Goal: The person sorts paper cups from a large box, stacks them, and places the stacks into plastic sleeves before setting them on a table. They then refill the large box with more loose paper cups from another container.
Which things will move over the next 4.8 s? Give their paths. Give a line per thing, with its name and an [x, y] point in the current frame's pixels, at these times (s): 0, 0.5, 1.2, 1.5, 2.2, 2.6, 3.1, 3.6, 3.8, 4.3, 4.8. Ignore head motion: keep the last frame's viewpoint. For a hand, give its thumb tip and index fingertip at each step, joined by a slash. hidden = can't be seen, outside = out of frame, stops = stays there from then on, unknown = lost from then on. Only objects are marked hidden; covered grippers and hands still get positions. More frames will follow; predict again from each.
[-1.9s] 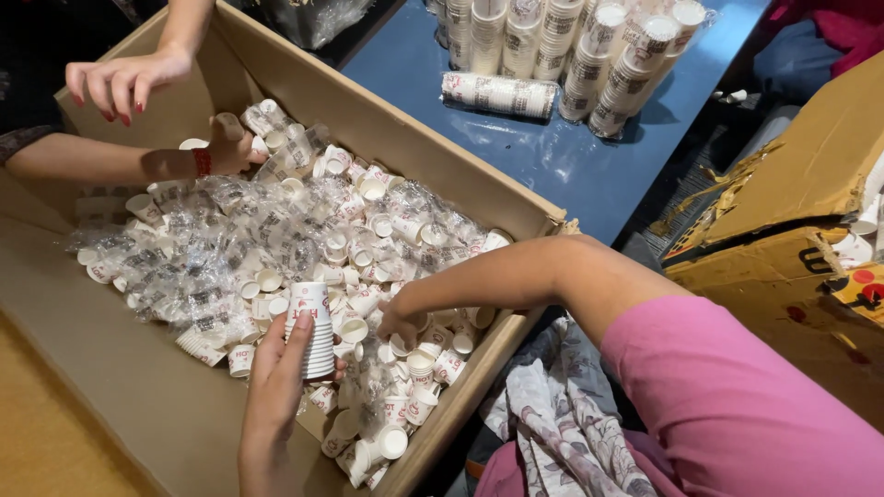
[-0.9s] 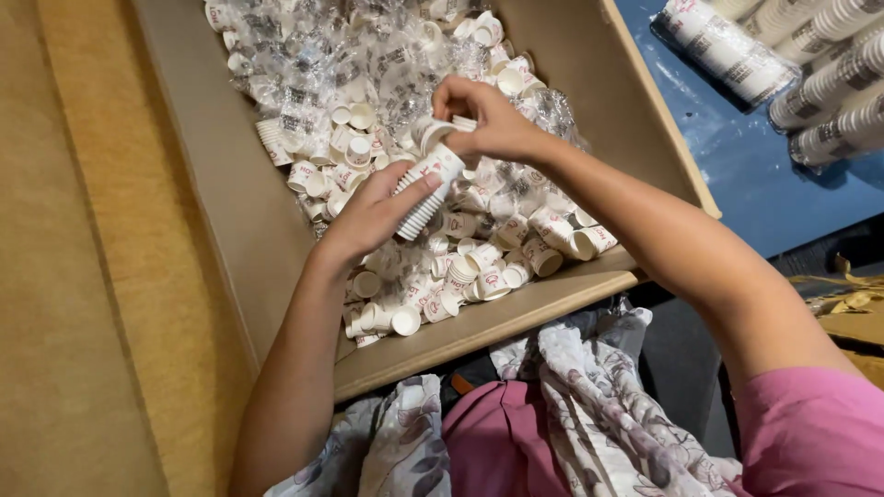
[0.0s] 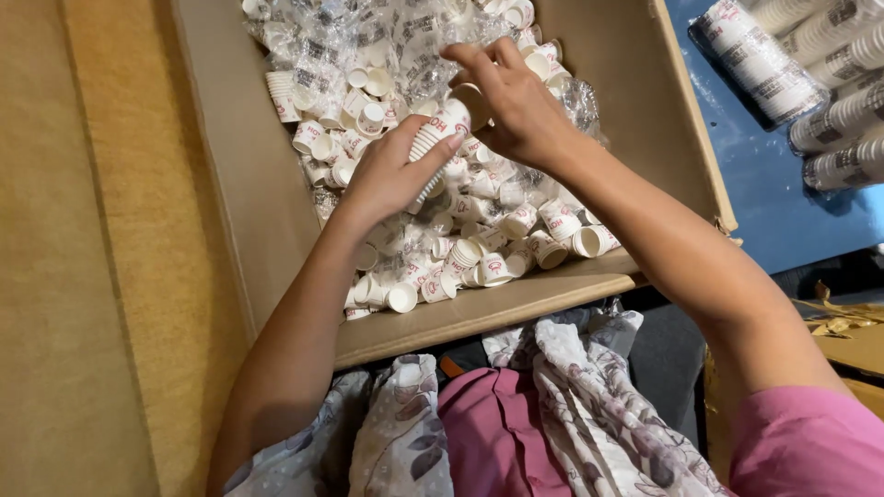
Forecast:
stack of white paper cups: [434, 149] [409, 91] [424, 74] [424, 78] [416, 109] [456, 72] [467, 107] [470, 76] [475, 87] [482, 65] [475, 71]
few nested paper cups: [468, 105] [417, 50] hidden hidden hidden hidden hidden hidden hidden hidden hidden
few nested paper cups: hidden hidden hidden hidden [481, 159] [504, 17] [466, 58] [473, 21] hidden hidden hidden
left hand: [453, 135]/[433, 122] [425, 98]/[403, 67] [438, 84]/[412, 44] [440, 94]/[413, 55] [432, 108]/[410, 77] [454, 62]/[453, 43] [484, 92]/[449, 49] [481, 93]/[445, 41] [488, 104]/[454, 54] [490, 112]/[467, 81] [487, 114]/[463, 79]
right hand: [459, 115]/[446, 58] [451, 113]/[451, 47] [425, 115]/[409, 115] [437, 167]/[420, 150] [492, 180]/[478, 150] [492, 56]/outside [478, 38]/[461, 20] [511, 149]/[497, 112] [510, 50]/outside outside [544, 101]/[550, 83]

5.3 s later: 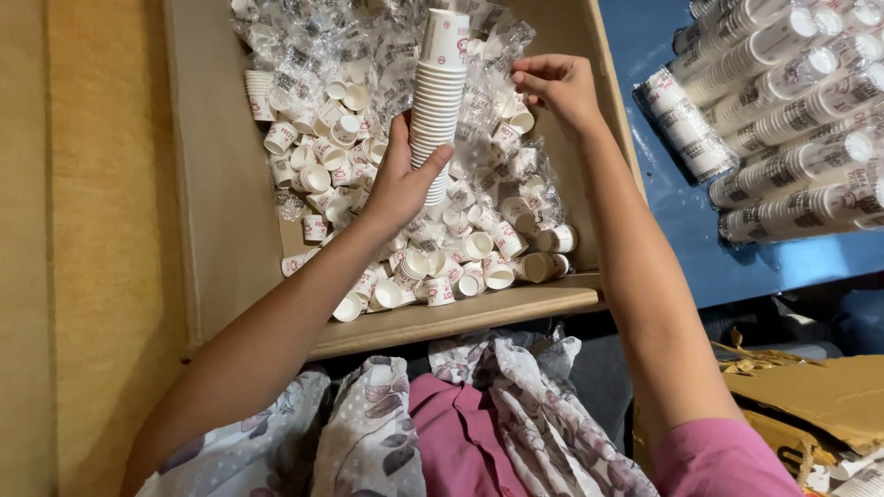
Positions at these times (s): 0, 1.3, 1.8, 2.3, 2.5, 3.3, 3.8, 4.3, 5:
stack of white paper cups: [438, 104] [832, 238] [772, 238] outside outside outside outside outside [791, 261]
clear plastic sleeve: [495, 69] outside outside outside outside outside [815, 294] [809, 196] [764, 172]
left hand: [449, 146]/[428, 112] [730, 272]/[727, 211] [708, 259]/[694, 210] [774, 284]/[762, 257] [772, 270]/[764, 268] [779, 269]/[789, 258] [773, 220]/[763, 239] [777, 189]/[771, 190] [729, 183]/[715, 193]
right hand: [516, 75]/[514, 67] outside outside outside outside [798, 279]/[776, 258] [822, 249]/[792, 243] [836, 214]/[804, 220] [766, 211]/[756, 214]

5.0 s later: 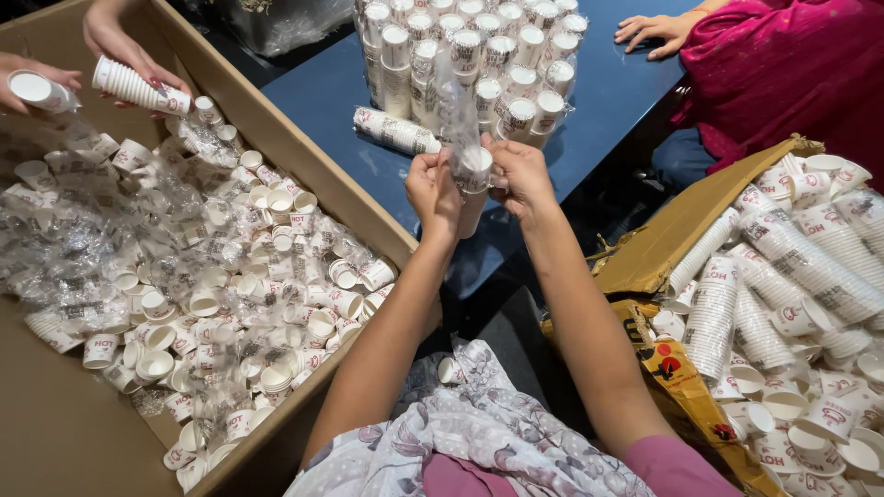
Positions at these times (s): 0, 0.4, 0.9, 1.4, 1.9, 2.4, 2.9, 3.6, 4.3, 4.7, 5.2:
stack of white paper cups: [470, 191] [481, 178] [491, 213] [504, 228] [515, 287] [534, 330] [553, 296] [501, 326] [490, 340] [507, 314] [495, 325]
clear plastic sleeve: [461, 127] [476, 146] [486, 204] [500, 227] [506, 305] [525, 347] [549, 310] [497, 332] [487, 344] [504, 318] [491, 330]
left hand: [445, 150]/[448, 161] [455, 171]/[452, 188] [467, 215]/[457, 222] [480, 220]/[465, 226] [487, 233]/[473, 239] [500, 235]/[493, 235] [501, 216]/[504, 215] [519, 232]/[501, 252] [513, 242]/[509, 268] [469, 208]/[494, 214] [482, 215]/[486, 213]
right hand: [488, 148]/[485, 154] [489, 182]/[488, 191] [500, 229]/[502, 232] [510, 233]/[507, 228] [507, 231]/[492, 240] [519, 221]/[508, 241] [571, 184]/[544, 194] [524, 208]/[519, 215] [528, 193]/[526, 216] [511, 209]/[500, 216] [523, 209]/[508, 242]

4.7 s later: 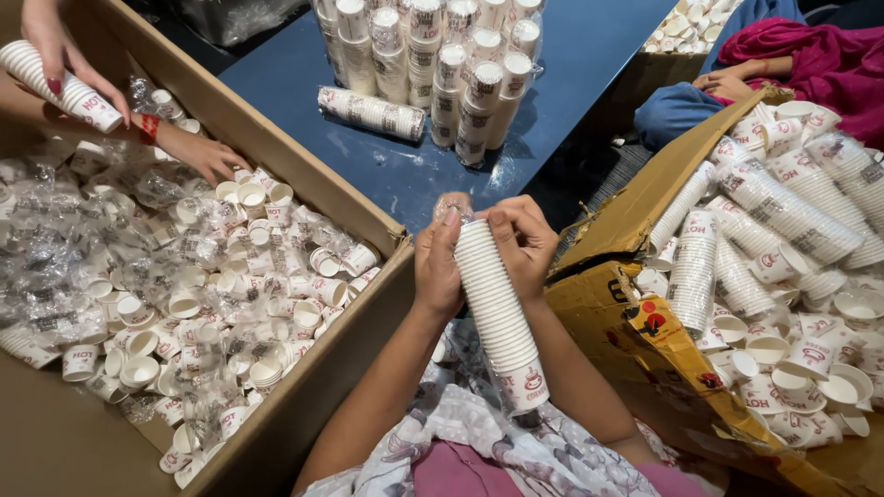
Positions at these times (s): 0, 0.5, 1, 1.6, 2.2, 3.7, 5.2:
stack of white paper cups: [499, 315] [488, 325] [508, 306] [547, 209] [521, 120] stops
clear plastic sleeve: [497, 315] [485, 328] [507, 308] [547, 209] [521, 120] stops
stack of white paper cups: hidden hidden hidden hidden hidden [207, 277] [151, 261]
left hand: [450, 214]/[476, 218] [464, 220]/[469, 217] [460, 207]/[475, 237] [430, 194]/[463, 200] [261, 242]/[288, 243] [196, 270]/[206, 269] [129, 264]/[139, 252]
right hand: [494, 212]/[483, 219] [507, 211]/[493, 246] [507, 213]/[492, 216] [485, 197]/[515, 174] [486, 177]/[530, 159] [258, 236]/[256, 220] [201, 242]/[147, 211]

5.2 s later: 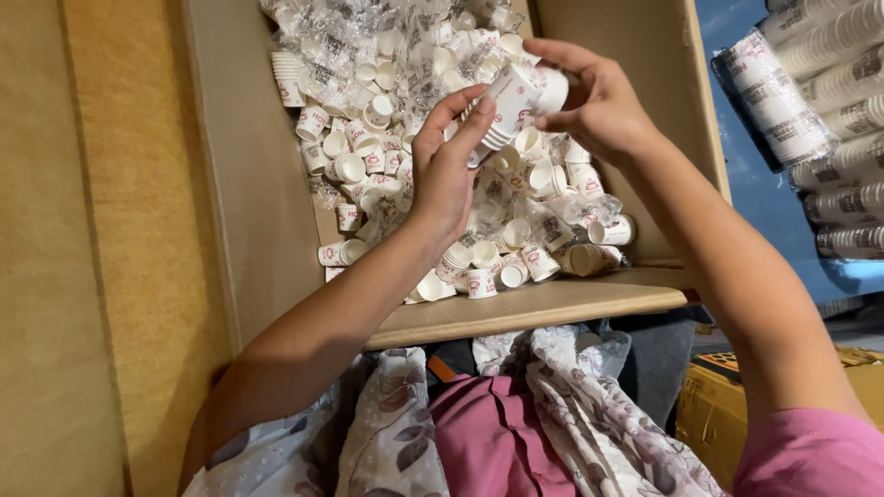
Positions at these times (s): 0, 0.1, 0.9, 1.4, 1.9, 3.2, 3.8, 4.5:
stack of white paper cups: [497, 113] [500, 113] [499, 113] [492, 112] [503, 131] [513, 149] [527, 162] [534, 142]
few nested paper cups: [547, 91] [562, 50] [511, 88] hidden hidden hidden hidden hidden
few nested paper cups: hidden hidden hidden hidden hidden [573, 81] [541, 117] [540, 100]
left hand: [486, 105]/[490, 92] [487, 107]/[489, 94] [488, 97]/[501, 116] [471, 92]/[491, 119] [485, 108]/[507, 128] [510, 118]/[518, 131] [523, 119]/[539, 146] [528, 107]/[544, 131]
right hand: [535, 125]/[524, 53] [553, 105]/[549, 32] [498, 186]/[489, 109] [495, 192]/[495, 176] [475, 245]/[464, 232] [563, 105]/[573, 35] [540, 128]/[509, 80] [544, 244]/[522, 224]

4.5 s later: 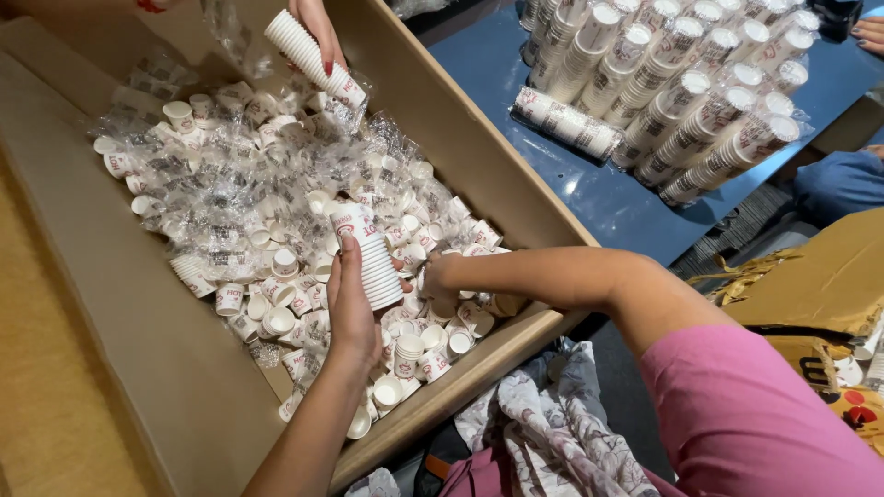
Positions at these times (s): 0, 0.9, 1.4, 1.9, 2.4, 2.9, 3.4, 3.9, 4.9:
stack of white paper cups: [370, 257] [350, 259] [360, 260] [391, 264] [354, 250] [351, 254] [353, 254] [359, 250] [354, 259]
handful of white paper cups: hidden [387, 167] [370, 162] [404, 146] [392, 120] [347, 214] [341, 216] hidden hidden
left hand: [346, 239]/[376, 243] [339, 245]/[355, 245] [364, 246]/[358, 241] [402, 260]/[379, 239] [369, 256]/[328, 219] [368, 259]/[319, 221] [363, 257]/[316, 226] [370, 256]/[327, 224] [359, 261]/[321, 231]
right hand: [458, 307]/[433, 300] [385, 178]/[372, 116] [366, 196]/[357, 141] [386, 175]/[411, 123] [387, 159]/[407, 111] [365, 210]/[338, 200] [411, 301]/[388, 288] [350, 205]/[343, 175] [408, 269]/[386, 247]

